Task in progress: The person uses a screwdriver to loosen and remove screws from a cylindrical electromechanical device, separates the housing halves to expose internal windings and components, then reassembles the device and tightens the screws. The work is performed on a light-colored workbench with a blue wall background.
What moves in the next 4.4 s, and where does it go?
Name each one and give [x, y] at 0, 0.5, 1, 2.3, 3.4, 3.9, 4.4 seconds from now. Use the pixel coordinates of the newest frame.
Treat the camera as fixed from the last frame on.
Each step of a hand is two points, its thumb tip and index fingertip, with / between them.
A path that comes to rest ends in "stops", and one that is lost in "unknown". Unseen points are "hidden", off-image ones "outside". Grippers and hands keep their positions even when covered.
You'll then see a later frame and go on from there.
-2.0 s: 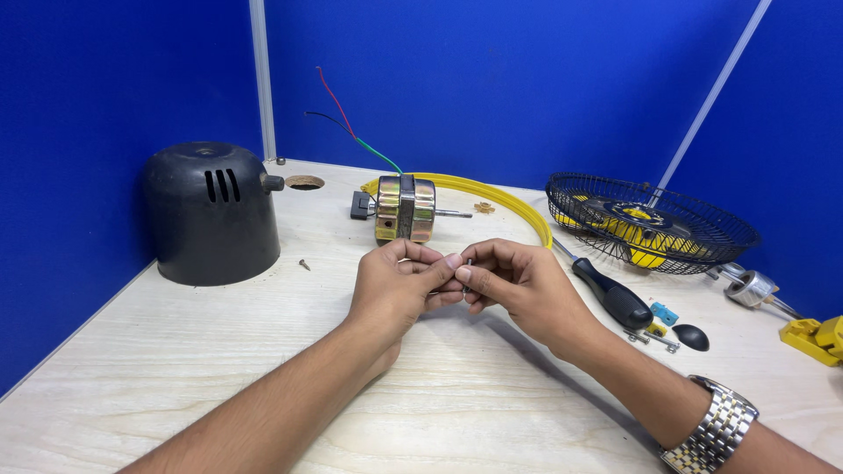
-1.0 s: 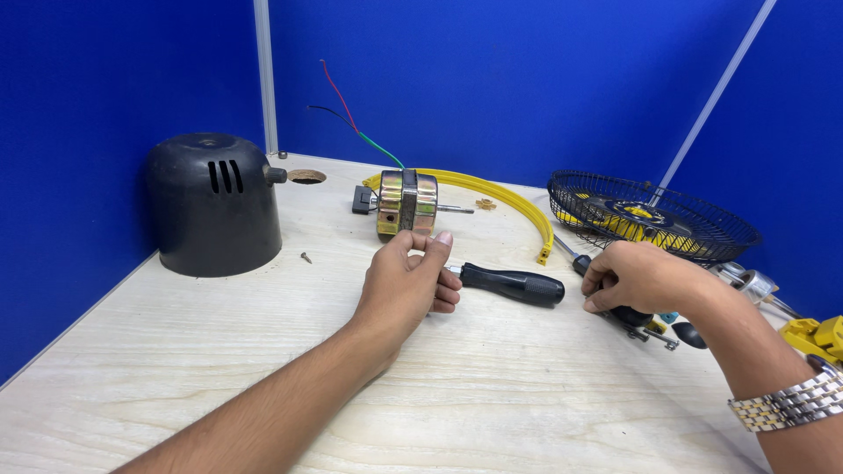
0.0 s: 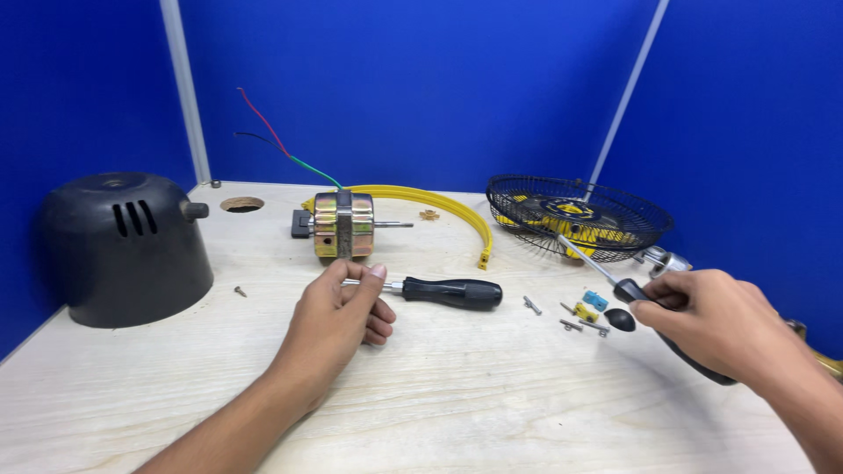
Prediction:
metal fan motor with wires: [342, 224] [342, 224] [342, 224] [336, 218] [338, 218] [343, 217] [332, 206]
perforated metal motor end cover: [362, 224] [362, 224] [362, 224] [355, 218] [356, 218] [360, 219] [352, 208]
black-handled screwdriver: [648, 309] [705, 329] [694, 314] [700, 336] stops
left hand: [383, 268]/[383, 292] [384, 266]/[388, 294] [389, 265]/[397, 294] [366, 252]/[300, 221] [365, 252]/[302, 220] [381, 249]/[310, 213] [364, 227]/[308, 208]
right hand: [645, 315]/[656, 308] [693, 331]/[713, 329] [684, 318]/[704, 316] [426, 305]/[429, 286] [558, 268]/[569, 271] [430, 285]/[446, 273] [395, 198]/[411, 227]

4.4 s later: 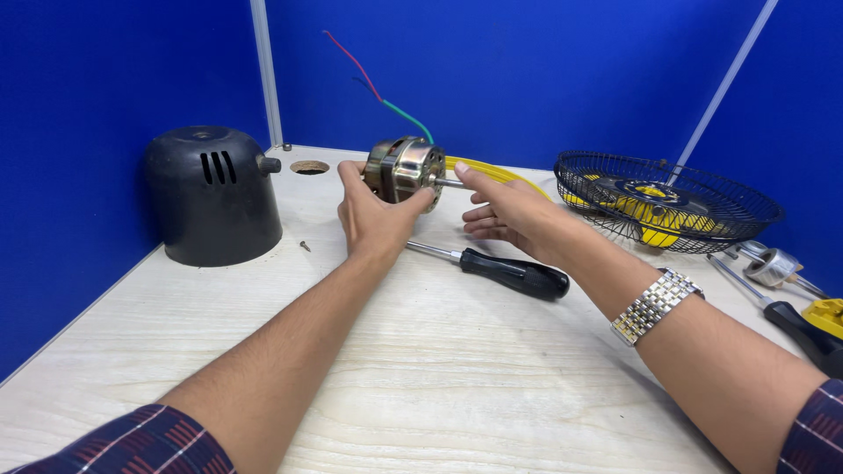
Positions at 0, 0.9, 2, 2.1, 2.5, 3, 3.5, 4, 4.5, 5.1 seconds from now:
metal fan motor with wires: [402, 171] [435, 188] [434, 202] stops
perforated metal motor end cover: [421, 174] [456, 191] [454, 210] stops
black screwdriver with white lettering: [498, 270] [498, 270] [502, 270] [525, 256] [552, 236] [553, 242] [555, 241] [553, 242] [553, 241] [554, 233]
left hand: [432, 194]/[378, 171] [463, 232]/[413, 182] [445, 206]/[422, 180] [438, 199]/[420, 181] [414, 186]/[416, 185] stops
right hand: [466, 166]/[476, 200] [453, 218]/[466, 180] [506, 287]/[513, 278] [530, 265]/[535, 273] [563, 230]/[552, 249] [568, 239]/[565, 259] [574, 236]/[569, 257] [570, 238]/[565, 259] [568, 236]/[563, 255] [564, 227]/[556, 239]

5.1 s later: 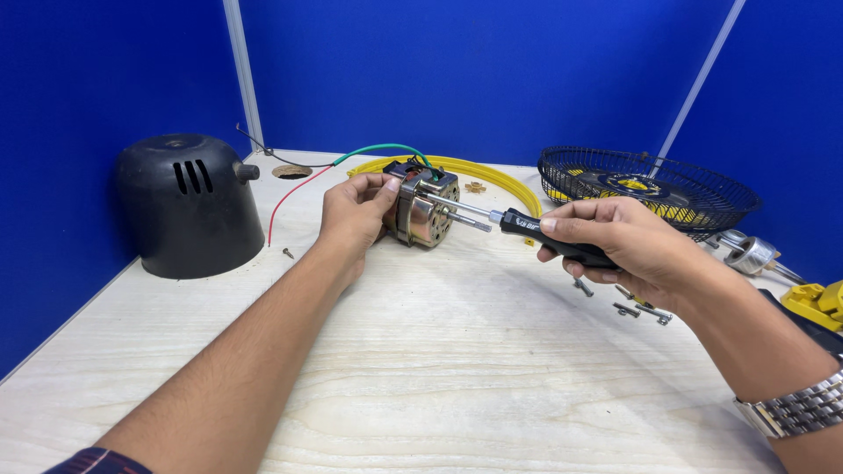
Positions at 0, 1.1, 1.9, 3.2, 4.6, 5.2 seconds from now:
black screwdriver with white lettering: [532, 229] [537, 213] [527, 219] stops
right hand: [545, 222]/[538, 235] [599, 191]/[580, 207] [581, 215]/[583, 205] [587, 207]/[590, 192] [571, 237]/[584, 185] [562, 243]/[583, 187]

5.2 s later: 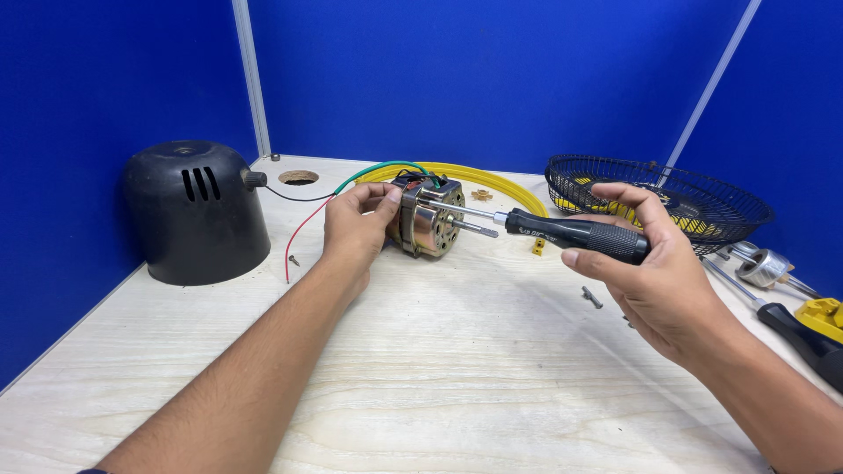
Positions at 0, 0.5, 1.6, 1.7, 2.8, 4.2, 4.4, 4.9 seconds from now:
black screwdriver with white lettering: [539, 228] [537, 228] [537, 224] [534, 227] [538, 231] [537, 251] [536, 260] [553, 256]
right hand: [571, 256]/[592, 199] [579, 251]/[595, 198] [574, 244]/[597, 199] [589, 221]/[589, 200] [589, 223]/[586, 206] [559, 282]/[560, 221] [552, 298]/[540, 262] [573, 286]/[559, 256]

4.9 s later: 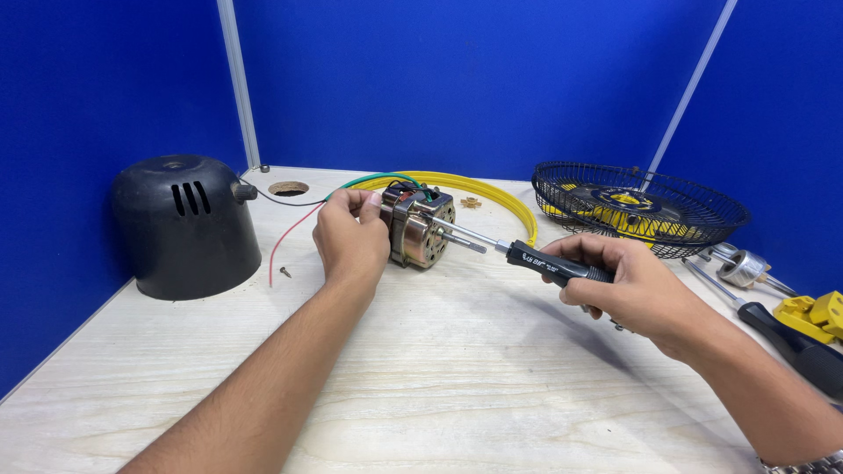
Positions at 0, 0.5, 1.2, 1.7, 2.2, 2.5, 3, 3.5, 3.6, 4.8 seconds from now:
black screwdriver with white lettering: [540, 262] [542, 262] [545, 265] [558, 248] [522, 299] [513, 308] [503, 313] stops
small steel bolt with nut: [418, 213] [419, 215] hidden hidden [356, 256] [383, 256] [429, 255] [478, 254] [479, 255] [613, 308]
left hand: [373, 201]/[373, 208] [414, 198]/[416, 195] [407, 225]/[419, 209] [421, 219]/[422, 213] [356, 266]/[343, 268] [352, 260]/[354, 262] [505, 264]/[500, 265] [516, 270]/[499, 266] [516, 269]/[501, 267] [472, 231]/[469, 247]
right hand: [560, 292]/[546, 262] [561, 292]/[546, 263] [569, 293]/[552, 269] [580, 276]/[564, 258] [546, 325]/[527, 303] [527, 335]/[514, 305] [507, 297]/[500, 261] [516, 283]/[507, 270] [517, 285]/[508, 271] [539, 262]/[552, 256]

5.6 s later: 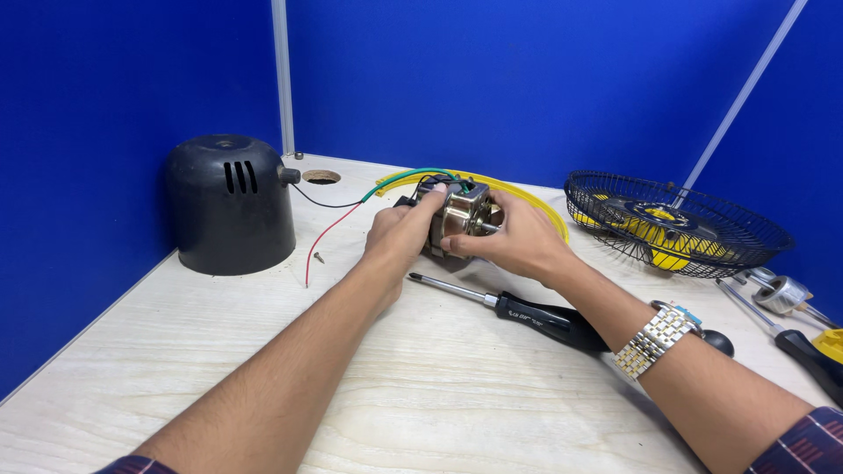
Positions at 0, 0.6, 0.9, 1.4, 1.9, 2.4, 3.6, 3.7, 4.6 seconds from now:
metal fan motor with wires: [450, 217] [439, 215] [468, 226] [477, 246] [474, 251] [474, 253] [479, 264] [479, 261] [461, 244]
perforated metal motor end cover: [468, 217] [460, 199] [481, 202] [488, 226] [483, 227] [480, 228] [486, 209] [491, 200] [552, 215]
left hand: [439, 189]/[440, 227] [401, 166]/[438, 187] [425, 179]/[409, 177] [440, 225]/[435, 195] [461, 271]/[424, 205] [467, 276]/[449, 204] [473, 271]/[458, 233] [472, 269]/[459, 232] [461, 258]/[448, 206]
right hand: [449, 248]/[479, 211] [470, 213]/[488, 181] [458, 243]/[487, 190] [471, 267]/[500, 210] [465, 268]/[492, 198] [467, 261]/[488, 202] [471, 243]/[509, 175] [481, 234]/[510, 172] [578, 176]/[562, 216]

